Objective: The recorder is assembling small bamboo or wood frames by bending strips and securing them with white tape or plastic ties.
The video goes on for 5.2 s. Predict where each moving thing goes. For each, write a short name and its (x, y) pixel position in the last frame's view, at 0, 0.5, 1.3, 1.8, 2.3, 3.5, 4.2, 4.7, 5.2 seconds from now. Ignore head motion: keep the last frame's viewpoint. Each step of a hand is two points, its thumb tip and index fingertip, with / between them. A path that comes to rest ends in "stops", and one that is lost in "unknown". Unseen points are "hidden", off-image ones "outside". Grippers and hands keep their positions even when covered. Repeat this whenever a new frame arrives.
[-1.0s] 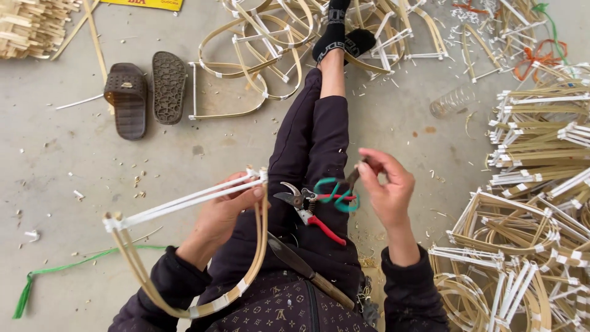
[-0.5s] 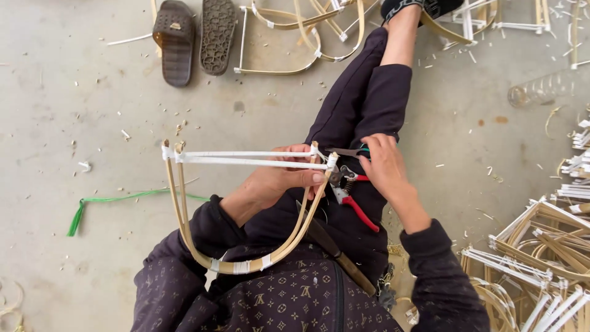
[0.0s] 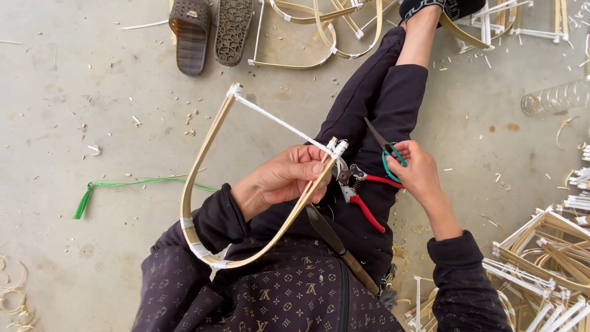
U-shaped bamboo frame with white crossbars: (254, 184) (264, 181) (270, 192) (338, 156) (359, 176) (378, 219) (441, 181) (425, 151) (357, 148)
teal-handled scissors: (389, 152) (392, 171) (394, 151) (383, 134) stops
left hand: (322, 168)/(325, 171) (321, 170)/(331, 176) (320, 143)/(323, 130) (297, 117)/(296, 97) (344, 218)/(352, 167) (334, 183)/(344, 178) (337, 191)/(347, 179) (309, 160)/(323, 159) (307, 120)/(341, 122)
right hand: (385, 160)/(395, 150) (367, 178)/(399, 159) (378, 161)/(401, 142) (364, 177)/(357, 154) (384, 155)/(380, 136) (401, 142)/(424, 132) (420, 155)/(427, 134) (433, 167)/(444, 149) (382, 220)/(421, 189)

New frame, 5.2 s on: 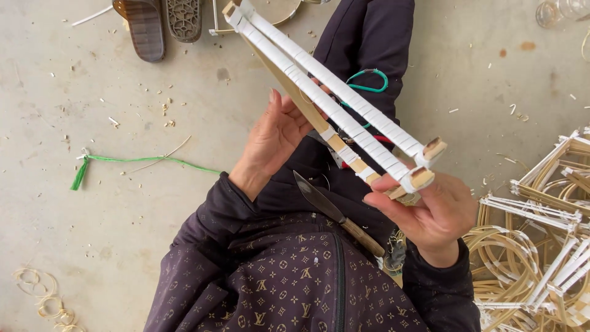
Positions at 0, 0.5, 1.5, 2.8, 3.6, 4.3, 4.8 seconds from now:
U-shaped bamboo frame with white crossbars: (332, 115) (297, 128) (380, 140) (350, 147) (330, 157) (338, 178) (293, 176)
wooden-handled knife: (339, 217) (339, 217) (339, 217) (339, 217) (345, 215) (349, 214) (411, 217)
left hand: (275, 92)/(316, 86) (334, 139)/(343, 112) (340, 159)/(352, 150) (313, 154)/(324, 145) (279, 165)/(292, 163) (284, 172)/(295, 172) (276, 173)/(283, 169)
right hand: (368, 193)/(405, 154) (384, 214)/(388, 175) (392, 117)/(396, 98) (341, 134)/(343, 124) (316, 184)/(312, 159) (319, 169)/(313, 154) (352, 150)/(358, 127)

